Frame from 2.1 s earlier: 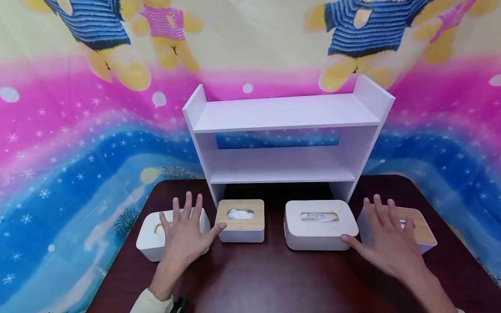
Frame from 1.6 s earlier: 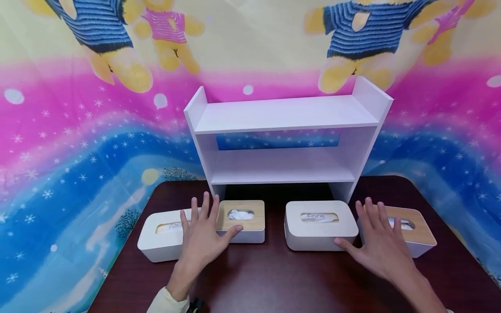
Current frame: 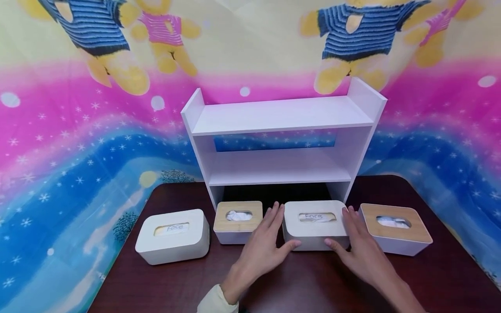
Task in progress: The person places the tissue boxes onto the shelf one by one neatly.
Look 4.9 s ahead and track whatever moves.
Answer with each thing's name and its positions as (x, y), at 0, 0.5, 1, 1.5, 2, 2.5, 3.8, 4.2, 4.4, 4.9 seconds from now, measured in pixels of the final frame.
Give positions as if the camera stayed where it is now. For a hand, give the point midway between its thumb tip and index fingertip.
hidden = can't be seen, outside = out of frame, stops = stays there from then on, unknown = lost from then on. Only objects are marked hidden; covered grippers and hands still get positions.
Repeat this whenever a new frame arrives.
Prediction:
white rounded tissue box: (316, 225) (316, 225) (318, 225) (318, 224) (318, 224) (317, 225) (308, 206) (307, 198) (306, 191) (307, 177)
left hand: (295, 223) (297, 222) (295, 222) (295, 225) (293, 227) (291, 227) (277, 208) (274, 200) (273, 196) (274, 181)
right hand: (337, 223) (342, 225) (349, 226) (352, 227) (350, 227) (350, 226) (345, 206) (345, 197) (346, 191) (346, 177)

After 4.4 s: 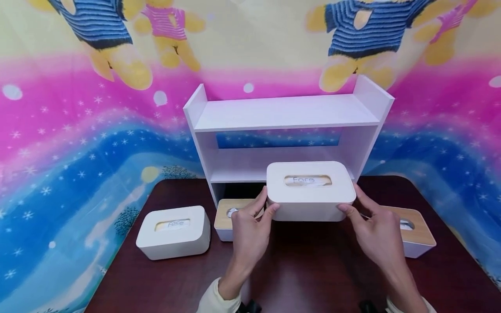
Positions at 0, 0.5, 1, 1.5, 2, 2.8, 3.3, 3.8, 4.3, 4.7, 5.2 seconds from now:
white rounded tissue box: (309, 190) (310, 176) (312, 170) (314, 164) (316, 160) (321, 159) stops
left hand: (276, 195) (277, 180) (282, 172) (285, 168) (288, 171) (291, 170) (289, 171) (277, 177) (260, 186) (247, 194) (239, 202)
right hand: (350, 191) (350, 178) (351, 169) (353, 163) (354, 166) (358, 167) (357, 168) (358, 174) (335, 183) (319, 189) (295, 201)

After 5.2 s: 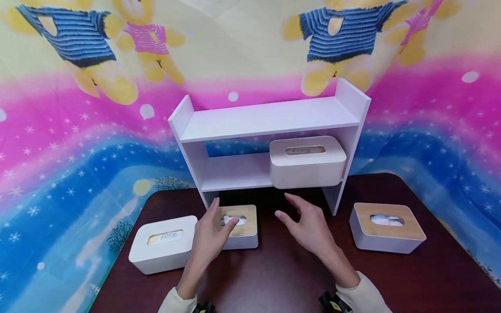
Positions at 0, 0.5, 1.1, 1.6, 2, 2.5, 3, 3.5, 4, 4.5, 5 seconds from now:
small tissue box with wooden lid: (236, 226) (236, 226) (236, 226) (233, 227) (233, 227) (238, 226) (241, 221) (242, 217) (242, 211) (236, 204) (232, 193)
left hand: (229, 208) (227, 215) (220, 223) (219, 231) (216, 232) (221, 231) (222, 227) (221, 223) (220, 218) (213, 209) (208, 198)
right hand: (284, 204) (266, 218) (258, 227) (255, 230) (256, 230) (261, 226) (264, 219) (267, 215) (268, 212) (264, 204) (259, 193)

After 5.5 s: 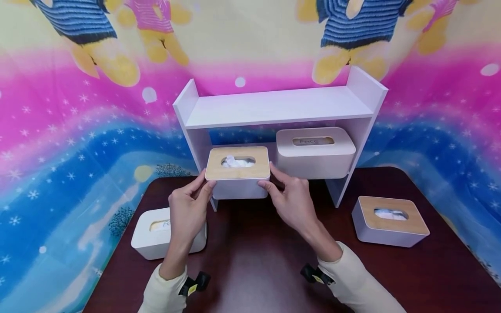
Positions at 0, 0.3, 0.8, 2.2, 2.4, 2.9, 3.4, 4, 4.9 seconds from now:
small tissue box with wooden lid: (238, 172) (238, 164) (237, 156) stops
left hand: (212, 174) (213, 166) (213, 156) (214, 154) (215, 154) (214, 163) (200, 188) (178, 210) (134, 234)
right hand: (266, 171) (266, 163) (263, 153) (260, 153) (260, 155) (263, 168) (251, 192) (226, 214) (204, 230)

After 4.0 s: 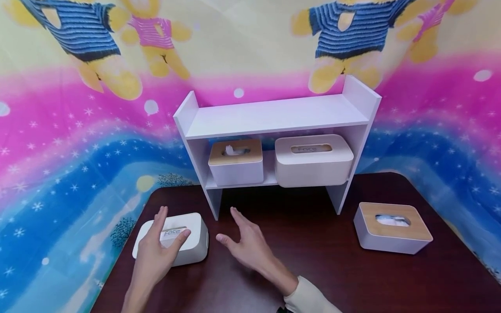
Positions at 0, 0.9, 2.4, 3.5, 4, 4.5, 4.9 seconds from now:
white rounded tissue box: (171, 240) (171, 240) (189, 244) (235, 233) (247, 228) (247, 222) (245, 213)
left hand: (178, 218) (135, 244) (162, 250) (208, 235) (218, 229) (216, 223) (211, 213)
right hand: (226, 221) (204, 238) (220, 237) (268, 230) (280, 227) (283, 218) (283, 209)

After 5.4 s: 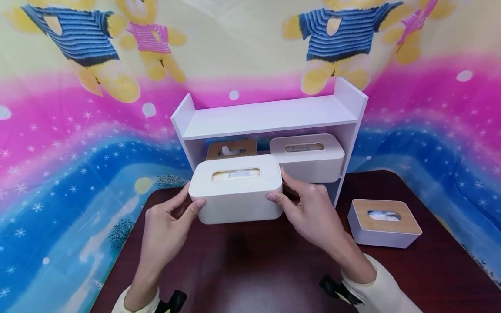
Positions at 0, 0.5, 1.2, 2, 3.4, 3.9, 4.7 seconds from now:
white rounded tissue box: (236, 189) (232, 171) (225, 138) (223, 105) stops
left hand: (201, 190) (194, 168) (183, 135) (183, 100) (187, 96) (200, 115) (241, 179)
right hand: (276, 181) (273, 160) (270, 123) (262, 88) (251, 95) (268, 116) (304, 184)

